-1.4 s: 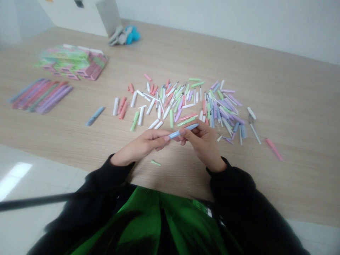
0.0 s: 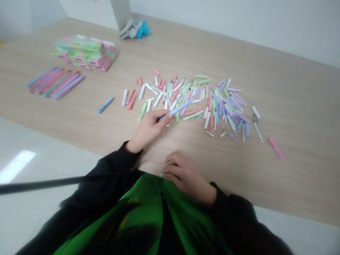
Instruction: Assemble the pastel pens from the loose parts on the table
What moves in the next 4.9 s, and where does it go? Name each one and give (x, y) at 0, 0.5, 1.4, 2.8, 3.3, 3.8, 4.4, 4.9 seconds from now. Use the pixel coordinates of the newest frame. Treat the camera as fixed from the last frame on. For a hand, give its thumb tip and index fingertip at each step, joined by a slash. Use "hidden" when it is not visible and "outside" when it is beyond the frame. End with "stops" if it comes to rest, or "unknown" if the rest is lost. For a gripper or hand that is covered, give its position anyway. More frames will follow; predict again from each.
blue pen: (176, 110) (175, 107) (183, 122) (48, 72) hidden hidden (39, 73) (39, 73)
small green pen part: (163, 175) (189, 123) hidden (191, 124) stops
blue pen cap: (106, 105) (106, 105) (106, 105) (106, 105) (106, 105) (106, 105) (107, 100) (115, 111)
left hand: (174, 115)/(175, 120) (171, 114)/(169, 123) (179, 126)/(182, 125) (52, 82)/(47, 77) unknown
right hand: (165, 175)/(162, 175) (192, 125)/(191, 126) (191, 114)/(186, 122) (182, 139)/(180, 141) (181, 138)/(178, 141) (184, 139)/(179, 141) (182, 144)/(176, 145) (185, 143)/(178, 143)

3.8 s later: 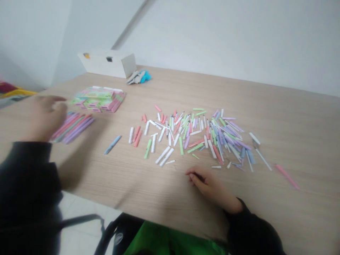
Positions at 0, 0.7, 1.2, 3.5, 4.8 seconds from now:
blue pen cap: (113, 145) (114, 140) (126, 156) hidden (121, 136)
pink pen barrel: (287, 176) (287, 176) (287, 176) (283, 166) (212, 182)
left hand: (65, 104)/(67, 101) (117, 140)/(112, 144) (139, 163)/(141, 156) unknown
right hand: (191, 175)/(186, 177) (190, 180)/(184, 182) (193, 180)/(186, 180) (283, 169)/(279, 166) (209, 187)/(207, 188)

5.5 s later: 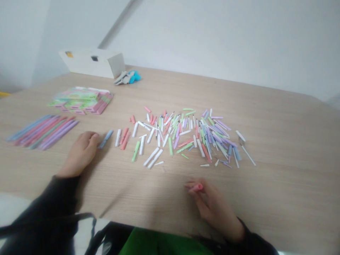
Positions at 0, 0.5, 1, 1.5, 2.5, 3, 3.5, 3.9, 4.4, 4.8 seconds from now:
pink pen barrel: (197, 188) (177, 164) (142, 142) (123, 139) (129, 143) (136, 140) (138, 140) (129, 136) (98, 150) (101, 149)
white pen refill: hidden hidden hidden hidden hidden hidden hidden (153, 128) (177, 141) (191, 159)
left hand: (97, 136)/(100, 139) (164, 162)/(168, 161) (142, 134)/(152, 138) (116, 125)/(134, 136) (129, 133)/(133, 141) (141, 143)/(138, 149) (141, 142)/(142, 149) (134, 138)/(137, 145) (98, 149)/(97, 146) (104, 152)/(98, 146)
right hand: (194, 192)/(189, 192) (175, 174)/(178, 176) (208, 150)/(207, 150) (200, 157)/(196, 157) (166, 136)/(166, 135) (163, 134)/(165, 133) (160, 131)/(163, 131) (159, 128)/(163, 130) (176, 144)/(180, 152) (188, 151)/(193, 161)

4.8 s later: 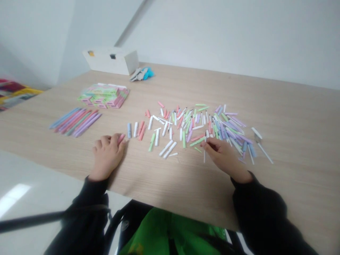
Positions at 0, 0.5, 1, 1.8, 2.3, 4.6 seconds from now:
white pen refill: (205, 151) (195, 158) (201, 147) (189, 156) (188, 158) hidden
left hand: (124, 141)/(118, 137) (117, 135)/(118, 132) (200, 154)/(201, 154) (192, 166)/(187, 173) (195, 161)/(186, 171) unknown
right hand: (202, 143)/(207, 153) (197, 151)/(204, 159) (201, 144)/(200, 156) (192, 156)/(193, 165) (191, 158)/(192, 165) (222, 137)/(222, 130)

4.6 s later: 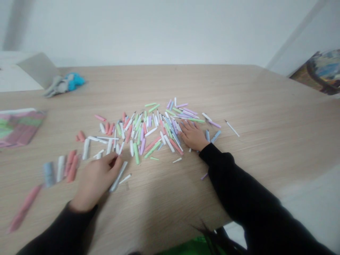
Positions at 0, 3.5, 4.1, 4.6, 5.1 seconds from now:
small purple pen plunger: hidden (219, 167) (219, 167) (218, 163) (204, 165)
right hand: (179, 132)/(179, 124) (222, 125)/(223, 126) (222, 164)/(224, 159) (219, 165)/(220, 167) (183, 183)/(172, 186)

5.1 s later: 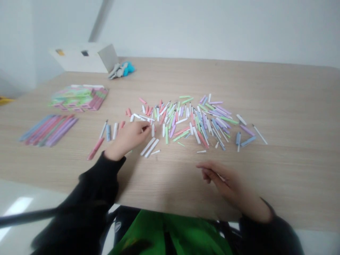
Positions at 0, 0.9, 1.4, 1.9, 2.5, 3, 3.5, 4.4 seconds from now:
small purple pen plunger: (227, 165) (194, 159) (200, 151) (210, 145) hidden hidden (180, 144) (186, 149)
purple pen barrel: (172, 131) (173, 131) (167, 105) (130, 112) (137, 119) (145, 127) (156, 137) (152, 134)
left hand: (150, 128)/(149, 133) (176, 121)/(172, 122) (167, 107)/(167, 114) (131, 110)/(134, 115) (141, 123)/(142, 123) (154, 136)/(151, 135) (166, 139)/(161, 150) (162, 137)/(163, 145)
right hand: (206, 170)/(195, 168) (197, 157)/(188, 156) (202, 153)/(197, 152) (213, 146)/(207, 148) (158, 160)/(160, 156) (163, 154)/(162, 156) (166, 143)/(165, 146) (176, 138)/(181, 140)

